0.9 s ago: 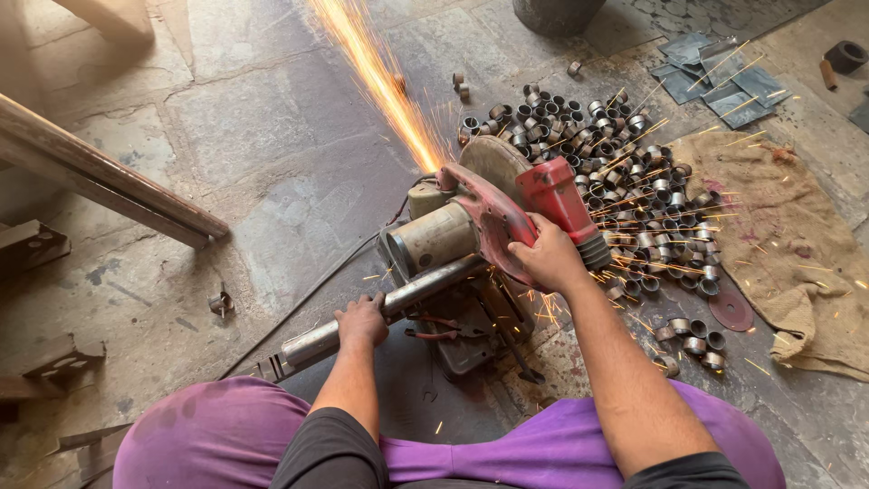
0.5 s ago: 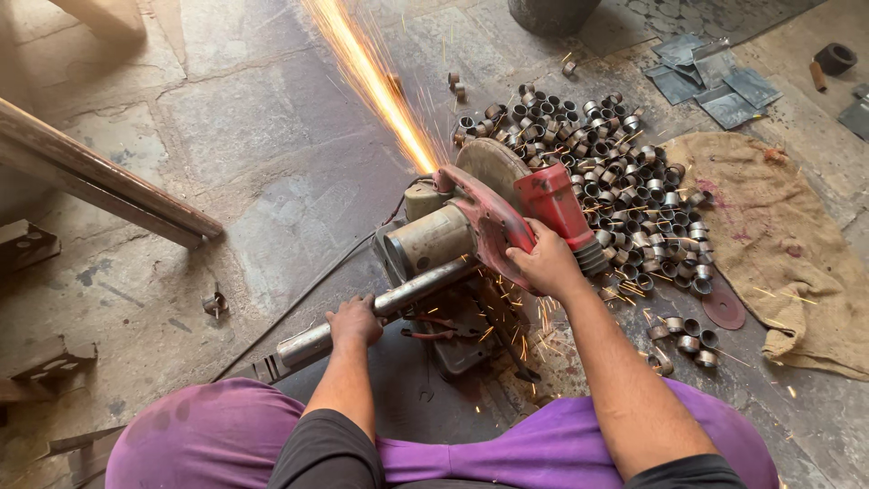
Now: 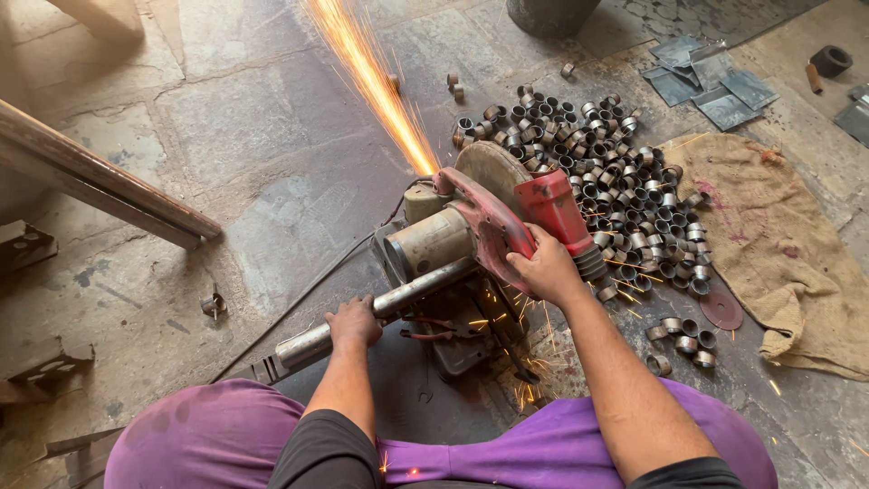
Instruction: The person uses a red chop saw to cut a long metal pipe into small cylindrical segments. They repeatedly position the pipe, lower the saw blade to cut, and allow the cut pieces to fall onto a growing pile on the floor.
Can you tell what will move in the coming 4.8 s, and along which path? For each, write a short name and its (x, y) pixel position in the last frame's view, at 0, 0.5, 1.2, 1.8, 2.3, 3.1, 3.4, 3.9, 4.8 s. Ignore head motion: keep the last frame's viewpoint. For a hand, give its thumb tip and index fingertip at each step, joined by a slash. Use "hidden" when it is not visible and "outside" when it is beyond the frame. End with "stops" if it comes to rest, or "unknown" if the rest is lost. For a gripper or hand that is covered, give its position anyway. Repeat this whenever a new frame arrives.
red chop saw: (490, 225) (491, 227) (493, 226) (470, 162) (476, 162) (475, 162) (476, 160) (475, 160) (477, 175)
long metal pipe: (379, 307) (379, 307) (379, 307) (389, 300) (392, 296) (360, 290) (393, 279) (378, 299) (393, 296)
left hand: (380, 323)/(370, 299) (383, 326)/(371, 304) (378, 327)/(370, 292) (356, 327)/(361, 300) (360, 325)/(365, 293) (330, 324)/(338, 290) (384, 304)/(380, 273) (353, 328)/(350, 299) (377, 314)/(376, 288)
right hand: (509, 256)/(516, 230) (510, 258)/(517, 231) (511, 255)/(521, 225) (477, 155)/(479, 149) (477, 157)/(480, 151) (474, 156)/(479, 150) (477, 155)/(480, 149) (476, 154)/(478, 150) (485, 172)/(487, 168)

